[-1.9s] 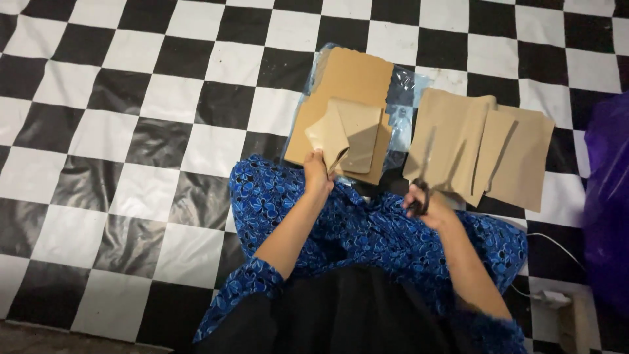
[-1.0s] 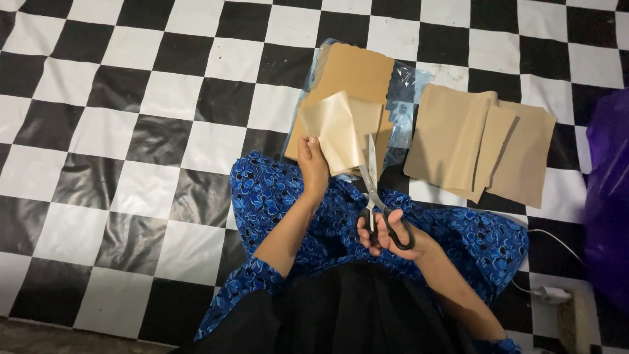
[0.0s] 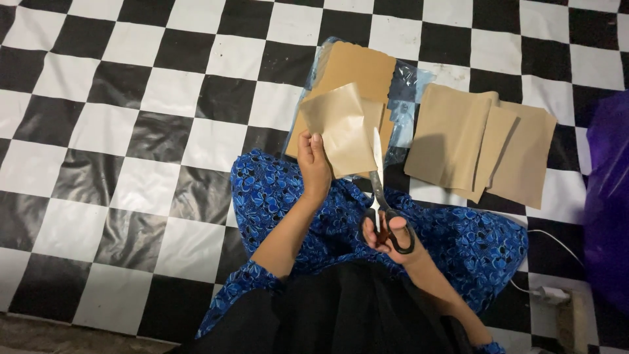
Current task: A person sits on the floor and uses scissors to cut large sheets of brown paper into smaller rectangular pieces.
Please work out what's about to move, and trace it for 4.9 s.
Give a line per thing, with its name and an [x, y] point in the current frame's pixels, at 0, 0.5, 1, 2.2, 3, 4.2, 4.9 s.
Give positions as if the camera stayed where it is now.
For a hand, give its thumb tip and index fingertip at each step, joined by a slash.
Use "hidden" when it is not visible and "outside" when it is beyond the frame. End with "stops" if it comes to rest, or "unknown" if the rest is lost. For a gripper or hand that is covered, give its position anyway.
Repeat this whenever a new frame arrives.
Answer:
black-handled scissors: [381, 201] [385, 202] [393, 199] [413, 186] hidden hidden hidden
small bunch of folded brown paper: [340, 131] [352, 139] [364, 146] [375, 168] [383, 159] [385, 154] [388, 154]
left hand: [310, 136]/[315, 130] [323, 143]/[329, 138] [333, 147]/[339, 141] [344, 162]/[350, 156] [355, 156]/[361, 153] [372, 162]/[366, 157] [362, 154]/[366, 154]
right hand: [403, 215]/[367, 229] [411, 214]/[367, 227] [415, 204]/[372, 215] [432, 187]/[396, 204] [404, 162]/[400, 160] [408, 154]/[408, 154] [406, 150]/[418, 151]

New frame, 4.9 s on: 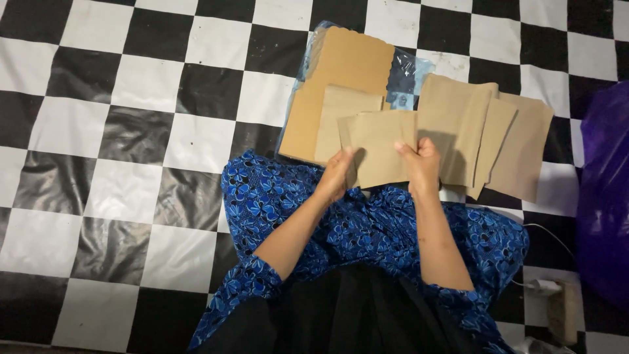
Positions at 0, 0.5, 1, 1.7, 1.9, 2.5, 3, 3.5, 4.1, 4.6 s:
small bunch of folded brown paper: [379, 148] [371, 147] [369, 142] [372, 139] [404, 135] [426, 135] [377, 143] [429, 141] [417, 153] [377, 133]
left hand: [353, 149]/[356, 147] [362, 155]/[354, 149] [346, 144]/[335, 133] [342, 150]/[339, 149] [342, 152]/[337, 144] [338, 151]/[348, 141] [341, 141]/[343, 128] [348, 162]/[348, 140] [323, 138]/[326, 136] [338, 147]/[340, 144]
right hand: [398, 144]/[410, 145] [392, 149]/[396, 142] [399, 146]/[407, 140] [391, 144]/[398, 136] [411, 143]/[416, 137] [433, 145]/[437, 138] [387, 145]/[390, 144] [433, 147]/[439, 142] [426, 159]/[431, 153] [392, 138]/[386, 135]

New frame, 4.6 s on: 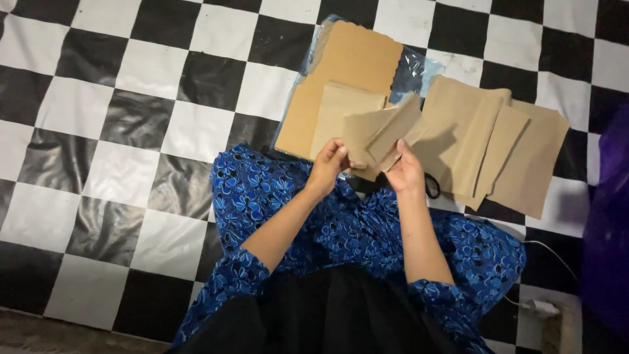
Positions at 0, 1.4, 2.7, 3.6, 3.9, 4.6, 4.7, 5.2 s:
small bunch of folded brown paper: [387, 135] [374, 111] [411, 125] [364, 126] [367, 122] [454, 131] [459, 135] [456, 138]
bunch of glossy brown paper sheets: [340, 113] [340, 113] [340, 113] [340, 113] [340, 113] [340, 113] [340, 113] [360, 104]
left hand: [346, 146]/[348, 143] [347, 124]/[343, 107] [326, 154]/[328, 148] [347, 141]/[344, 128] [361, 136]/[349, 130] [357, 135]/[344, 114] [332, 129]/[322, 111] [332, 128]/[324, 110]
right hand: [403, 141]/[397, 137] [401, 120]/[404, 117] [423, 134]/[431, 130] [378, 137]/[383, 132] [376, 142]/[386, 128] [452, 139]/[464, 137] [464, 141]/[476, 138] [378, 135]/[382, 128]

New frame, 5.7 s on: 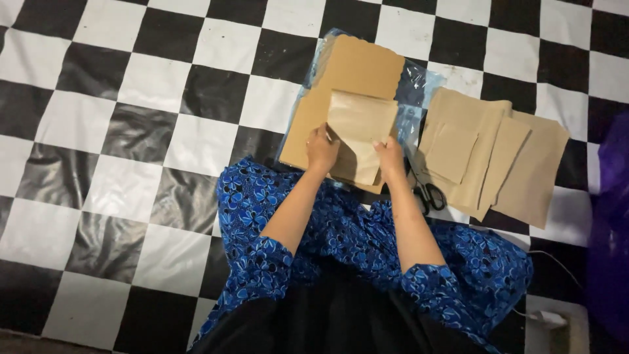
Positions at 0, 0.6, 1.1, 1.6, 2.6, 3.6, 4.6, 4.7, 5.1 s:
black-handled scissors: [420, 184] [420, 184] [420, 184] [420, 184] hidden hidden [428, 188] [429, 190] [379, 206]
bunch of glossy brown paper sheets: [359, 137] [387, 157] [400, 134] [363, 151] [346, 149] [382, 178] [336, 141] stops
left hand: [337, 141]/[325, 125] [359, 147]/[355, 147] [352, 135]/[355, 132] [352, 140]/[355, 131] [345, 130]/[348, 122] [364, 144]/[364, 143] [330, 140]/[333, 138] stops
right hand: [376, 144]/[382, 141] [413, 144]/[415, 137] [424, 135]/[428, 134] [384, 158]/[388, 134] [388, 169]/[396, 146] [416, 141]/[407, 143] [426, 205]/[441, 198] [424, 205]/[434, 200] [403, 223]/[362, 232]

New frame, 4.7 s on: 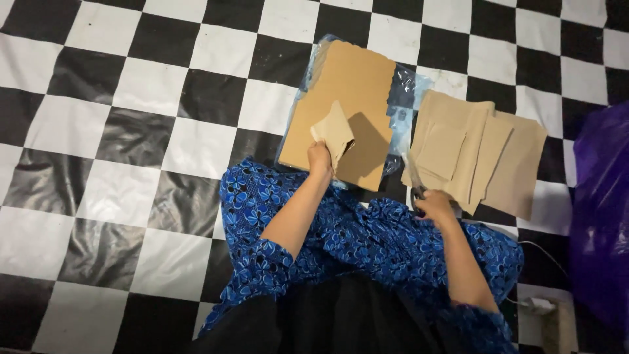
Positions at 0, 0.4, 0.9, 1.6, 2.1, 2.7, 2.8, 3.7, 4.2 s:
black-handled scissors: [418, 187] [374, 200] [382, 193] [386, 192] [389, 188] [386, 180] [387, 179] [380, 170] [398, 172]
bunch of glossy brown paper sheets: [333, 132] [334, 130] [346, 132] [360, 134] [365, 141] [364, 140] [364, 139] [360, 141] [347, 140]
left hand: [322, 140]/[324, 138] [322, 138]/[322, 136] [324, 129]/[325, 127] [336, 126]/[342, 126] [342, 130]/[347, 130] [342, 130]/[346, 135] [341, 129]/[345, 136] [339, 129]/[340, 135] [328, 131]/[327, 131]
right hand: [414, 202]/[423, 197] [398, 215]/[357, 227] [407, 198]/[364, 216] [411, 199]/[367, 212] [411, 192]/[369, 202] [399, 182]/[374, 197] [398, 182]/[376, 199] [395, 162]/[368, 181] [390, 162]/[388, 176]

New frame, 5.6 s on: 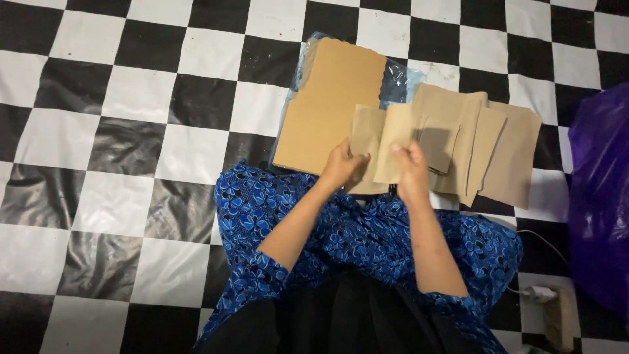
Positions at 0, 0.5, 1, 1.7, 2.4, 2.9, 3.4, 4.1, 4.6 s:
bunch of glossy brown paper sheets: [380, 146] [361, 138] [382, 130] [356, 111] [400, 126] [398, 142] [382, 135] [288, 110] [305, 124]
left hand: [368, 161]/[361, 148] [348, 139]/[347, 132] [366, 168]/[364, 138] [350, 147]/[337, 127] [368, 156]/[365, 137] [367, 151]/[365, 139] [366, 151]/[357, 135] [294, 119]/[271, 108] [301, 129]/[282, 116]
right hand: [398, 148]/[400, 142] [450, 151]/[449, 144] [408, 132]/[412, 135] [386, 141]/[385, 140] [421, 129]/[424, 126] [429, 128]/[417, 127] [416, 137]/[404, 123] [383, 140]/[393, 131] [392, 154]/[396, 151]

